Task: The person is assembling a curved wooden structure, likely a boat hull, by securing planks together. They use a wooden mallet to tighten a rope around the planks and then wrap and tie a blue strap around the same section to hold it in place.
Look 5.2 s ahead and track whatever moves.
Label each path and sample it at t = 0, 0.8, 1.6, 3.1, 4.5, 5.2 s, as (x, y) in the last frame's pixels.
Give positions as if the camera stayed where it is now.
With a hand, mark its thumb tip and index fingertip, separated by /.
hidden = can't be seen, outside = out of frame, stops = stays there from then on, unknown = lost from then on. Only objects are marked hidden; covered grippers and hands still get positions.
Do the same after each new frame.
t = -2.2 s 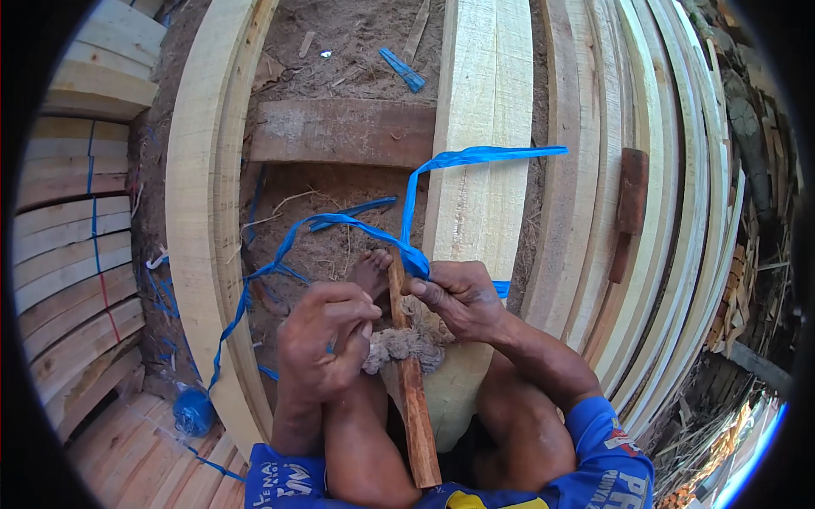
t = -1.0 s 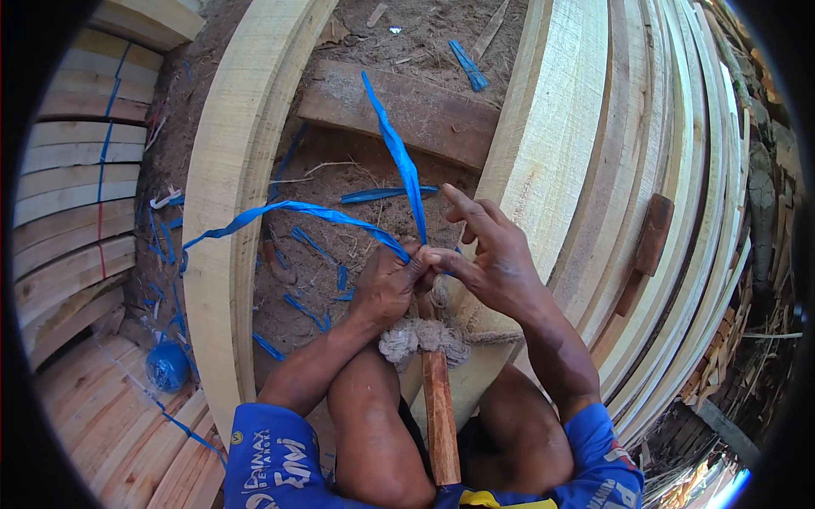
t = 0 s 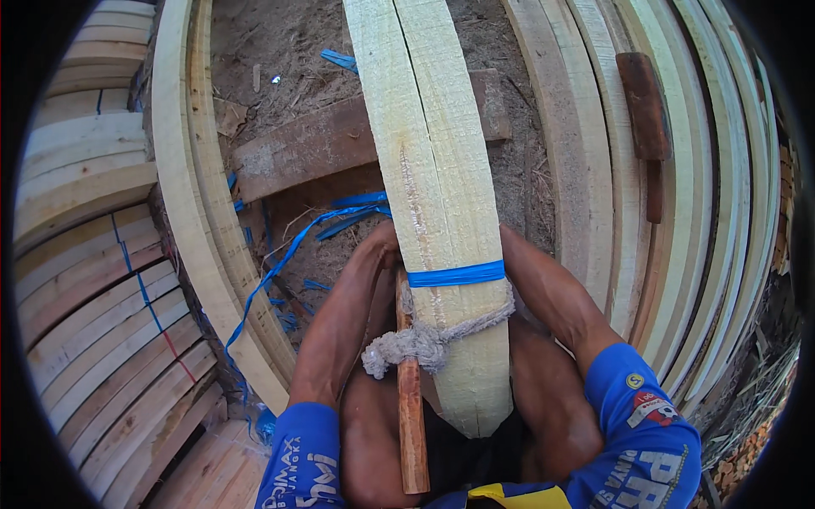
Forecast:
long blue plastic strap: (452, 275) (459, 273) (460, 271) (459, 241) (486, 266) (479, 275)
left hand: (419, 199)/(426, 203) (312, 315)/(346, 311) (293, 305)/(311, 350) (462, 271)/(470, 257) (476, 273)/(478, 259) (470, 280)/(490, 246)
right hand: (444, 198)/(434, 208) (501, 262)/(498, 261) (537, 212)/(531, 226) (478, 283)/(478, 272) (486, 267)/(488, 247) (482, 265)/(481, 274)

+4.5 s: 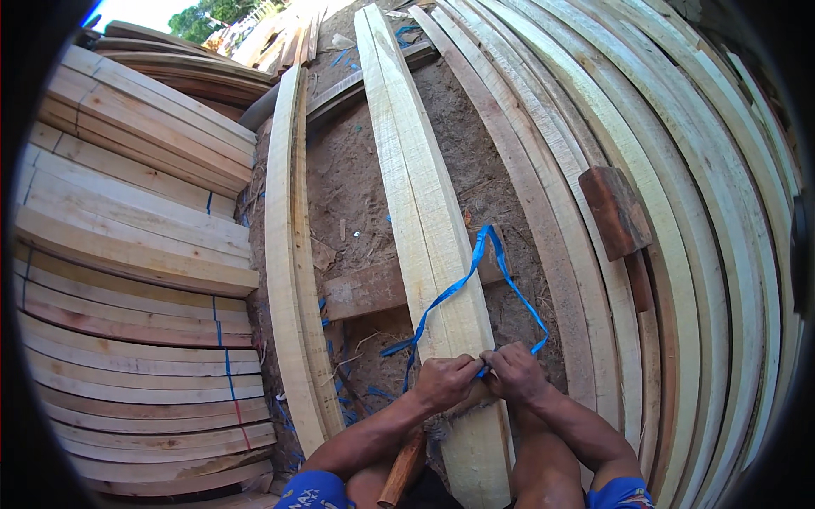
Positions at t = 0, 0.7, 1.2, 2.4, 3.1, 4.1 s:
long blue plastic strap: (484, 369) (477, 375) (487, 366) (483, 364) (494, 358) (444, 337)
left hand: (477, 374)/(478, 364) (468, 377)/(482, 353) (480, 378)/(487, 363) (482, 367)/(479, 377) (482, 380)/(491, 374) (463, 349)/(466, 342)
right hand: (486, 370)/(482, 354) (482, 369)/(482, 376) (491, 363)/(500, 368) (488, 340)/(491, 351) (492, 369)/(496, 378) (475, 359)/(473, 351)

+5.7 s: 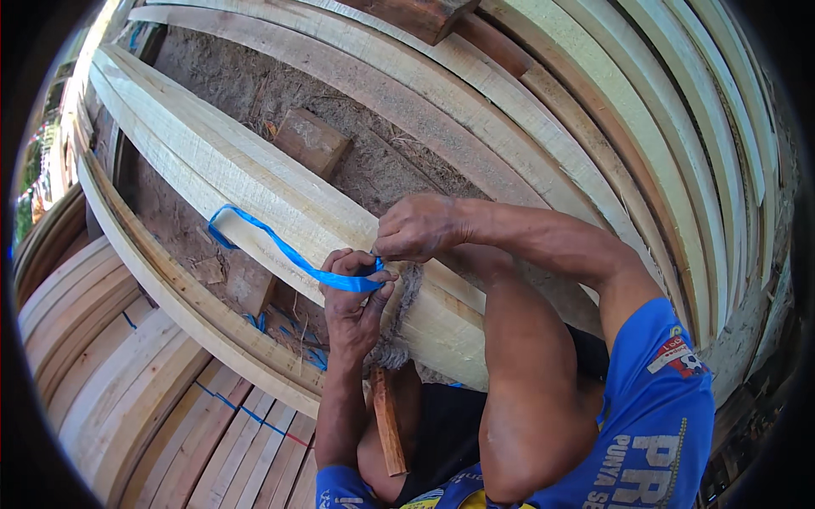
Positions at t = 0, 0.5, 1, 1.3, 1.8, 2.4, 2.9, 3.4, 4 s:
long blue plastic strap: (359, 281) (359, 273) (375, 249) (374, 251) (371, 261) (378, 234) (394, 234) (369, 268) (369, 268)
left hand: (394, 288)/(389, 275) (391, 293)/(387, 290) (395, 291)/(382, 287) (392, 289)/(380, 288) (379, 304)/(374, 304) (365, 258)/(386, 270) (396, 274)/(392, 285) (278, 320)/(296, 302) (371, 336)/(370, 348)
right hand: (388, 264)/(389, 252) (391, 267)/(378, 262) (397, 272)/(401, 262) (386, 268)/(412, 272) (384, 257)/(399, 253) (414, 249)/(399, 245) (417, 252)/(406, 248) (413, 206)/(409, 197) (503, 200)/(509, 201)

